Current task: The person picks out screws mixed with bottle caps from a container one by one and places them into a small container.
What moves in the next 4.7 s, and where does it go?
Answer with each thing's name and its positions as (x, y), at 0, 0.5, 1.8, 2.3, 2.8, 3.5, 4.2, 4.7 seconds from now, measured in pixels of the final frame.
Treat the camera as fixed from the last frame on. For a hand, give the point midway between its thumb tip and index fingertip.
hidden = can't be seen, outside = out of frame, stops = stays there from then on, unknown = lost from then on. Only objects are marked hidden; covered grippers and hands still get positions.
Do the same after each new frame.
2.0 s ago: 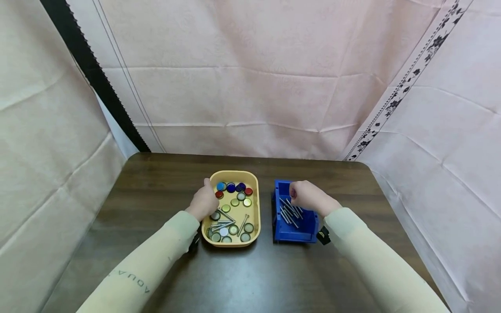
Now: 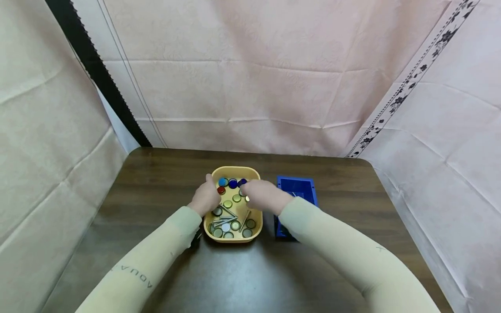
long silver screw: (245, 220) (245, 220) (240, 224) hidden hidden hidden (239, 197) (269, 182)
right hand: (246, 202) (240, 215) (239, 217) (237, 215) (234, 212) (238, 213) (243, 195) (273, 186)

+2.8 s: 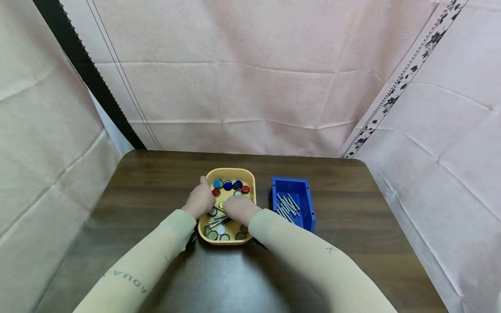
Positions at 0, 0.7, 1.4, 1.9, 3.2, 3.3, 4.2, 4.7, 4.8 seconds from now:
long silver screw: hidden hidden (233, 199) (263, 183) (284, 194) (284, 195) hidden hidden hidden
right hand: (229, 214) (233, 214) (238, 197) (267, 186) (288, 197) (288, 197) (260, 188) (230, 202) (228, 204)

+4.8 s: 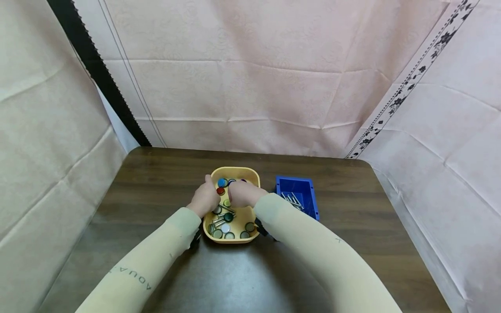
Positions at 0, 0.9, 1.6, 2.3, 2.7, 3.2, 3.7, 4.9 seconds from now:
long silver screw: (227, 209) (228, 208) (229, 207) (231, 205) (231, 204) (231, 205) (237, 198) (286, 186)
right hand: (232, 202) (233, 204) (231, 205) (231, 202) (230, 204) (231, 203) (238, 201) (288, 190)

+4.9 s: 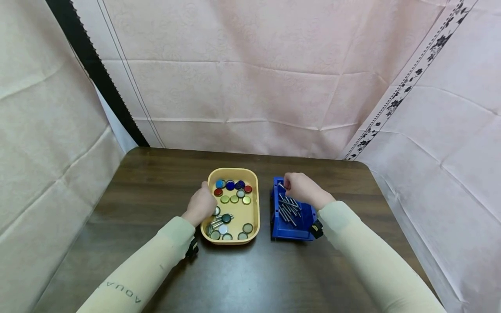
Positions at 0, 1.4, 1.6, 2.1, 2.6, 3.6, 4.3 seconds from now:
long silver screw: (283, 187) (285, 200) (283, 199) hidden hidden hidden hidden
dark green bottle cap: (226, 218) (226, 218) (226, 218) (226, 218) (227, 220) (233, 226) (233, 226)
right hand: (286, 191) (288, 202) (283, 198) (244, 200) (223, 212) (228, 210) (231, 208)

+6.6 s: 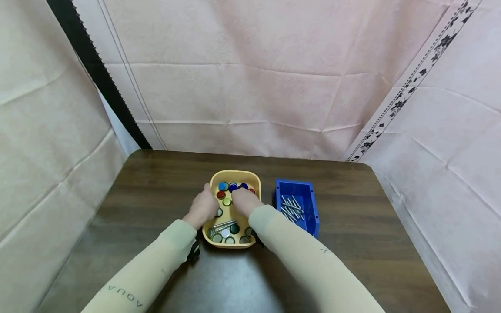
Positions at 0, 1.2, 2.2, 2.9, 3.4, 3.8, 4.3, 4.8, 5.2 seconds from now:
long silver screw: hidden (263, 182) (288, 198) (289, 203) (289, 203) hidden hidden hidden hidden
right hand: (234, 203) (262, 185) (288, 199) (288, 206) (287, 201) (274, 189) (235, 200) (224, 215) (227, 217)

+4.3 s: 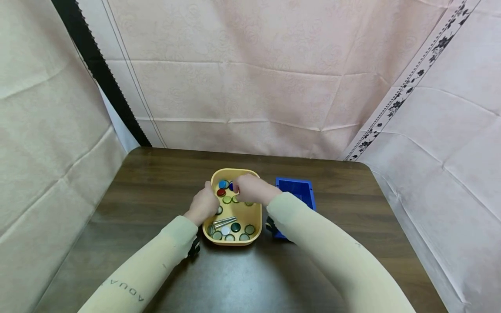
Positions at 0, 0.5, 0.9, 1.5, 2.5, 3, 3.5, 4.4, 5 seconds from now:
long silver screw: (224, 221) (224, 221) (224, 221) (223, 220) (233, 208) (234, 207) (234, 206) stops
right hand: (235, 197) (224, 212) (227, 214) (227, 216) (232, 205) (234, 205) (234, 204) (238, 206) (238, 207)

